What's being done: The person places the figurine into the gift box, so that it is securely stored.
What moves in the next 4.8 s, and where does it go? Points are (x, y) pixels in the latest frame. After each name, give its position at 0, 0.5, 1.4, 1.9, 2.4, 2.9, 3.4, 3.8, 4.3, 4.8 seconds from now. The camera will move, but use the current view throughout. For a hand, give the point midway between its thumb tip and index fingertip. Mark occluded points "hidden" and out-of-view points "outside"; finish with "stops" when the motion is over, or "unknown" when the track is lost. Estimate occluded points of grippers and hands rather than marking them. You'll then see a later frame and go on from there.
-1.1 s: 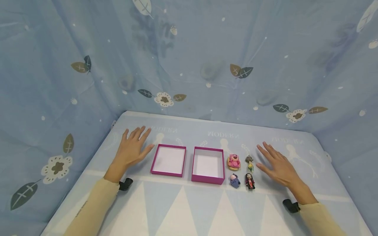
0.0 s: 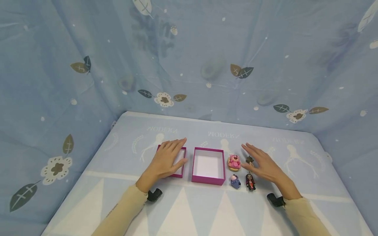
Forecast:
pink bear figurine: (234, 163) (234, 163) (234, 163) (234, 163) (234, 163) (234, 163) (234, 162) (236, 158) (231, 155) (226, 153)
left hand: (185, 149) (195, 155) (196, 162) stops
right hand: (241, 156) (236, 157) (232, 162) (233, 163) (235, 164) (234, 165) (234, 163) (235, 160) (231, 157) (224, 155)

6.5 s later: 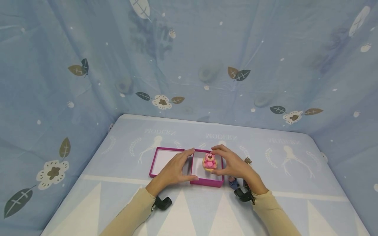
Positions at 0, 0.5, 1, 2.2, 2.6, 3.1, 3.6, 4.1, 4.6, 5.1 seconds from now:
pink bear figurine: (210, 162) (206, 163) (204, 164) (201, 163) stops
right hand: (209, 164) (205, 165) (202, 165) (200, 164) stops

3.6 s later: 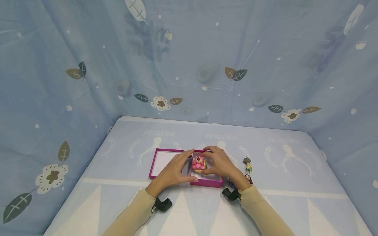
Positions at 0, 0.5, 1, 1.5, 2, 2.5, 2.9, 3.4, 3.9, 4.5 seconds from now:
right hand: (197, 166) (197, 166) (196, 166) (197, 166) (197, 167) (198, 167) (198, 166) (198, 166) (200, 163) (211, 163)

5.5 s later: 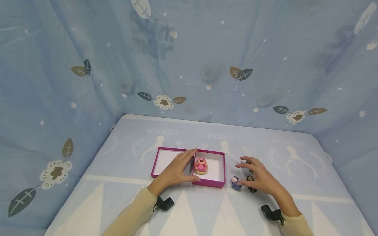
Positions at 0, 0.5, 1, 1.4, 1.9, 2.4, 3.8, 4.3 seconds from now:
blue donkey figurine: (236, 184) (236, 184) (236, 184) (236, 184) (236, 184) (236, 184) (236, 183) (239, 176)
right hand: (236, 176) (234, 183) (234, 184) (236, 184) (239, 186) (243, 188) (234, 184) (237, 177)

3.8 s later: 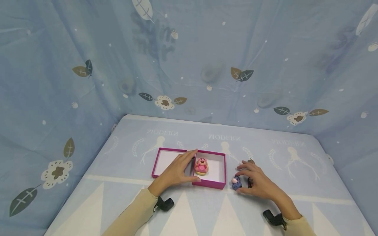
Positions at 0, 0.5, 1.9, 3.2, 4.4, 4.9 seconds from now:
blue donkey figurine: (237, 184) (240, 177) (220, 169) (206, 169) (201, 172) (200, 173)
right hand: (235, 185) (238, 178) (217, 170) (204, 170) (199, 175) (198, 175)

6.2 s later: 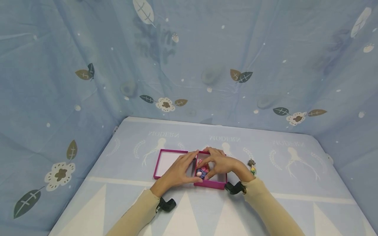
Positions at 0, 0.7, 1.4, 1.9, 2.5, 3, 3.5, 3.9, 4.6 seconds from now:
right hand: (200, 175) (200, 175) (201, 178) (201, 177) (220, 165) (245, 165) (252, 166) (250, 167) (248, 166)

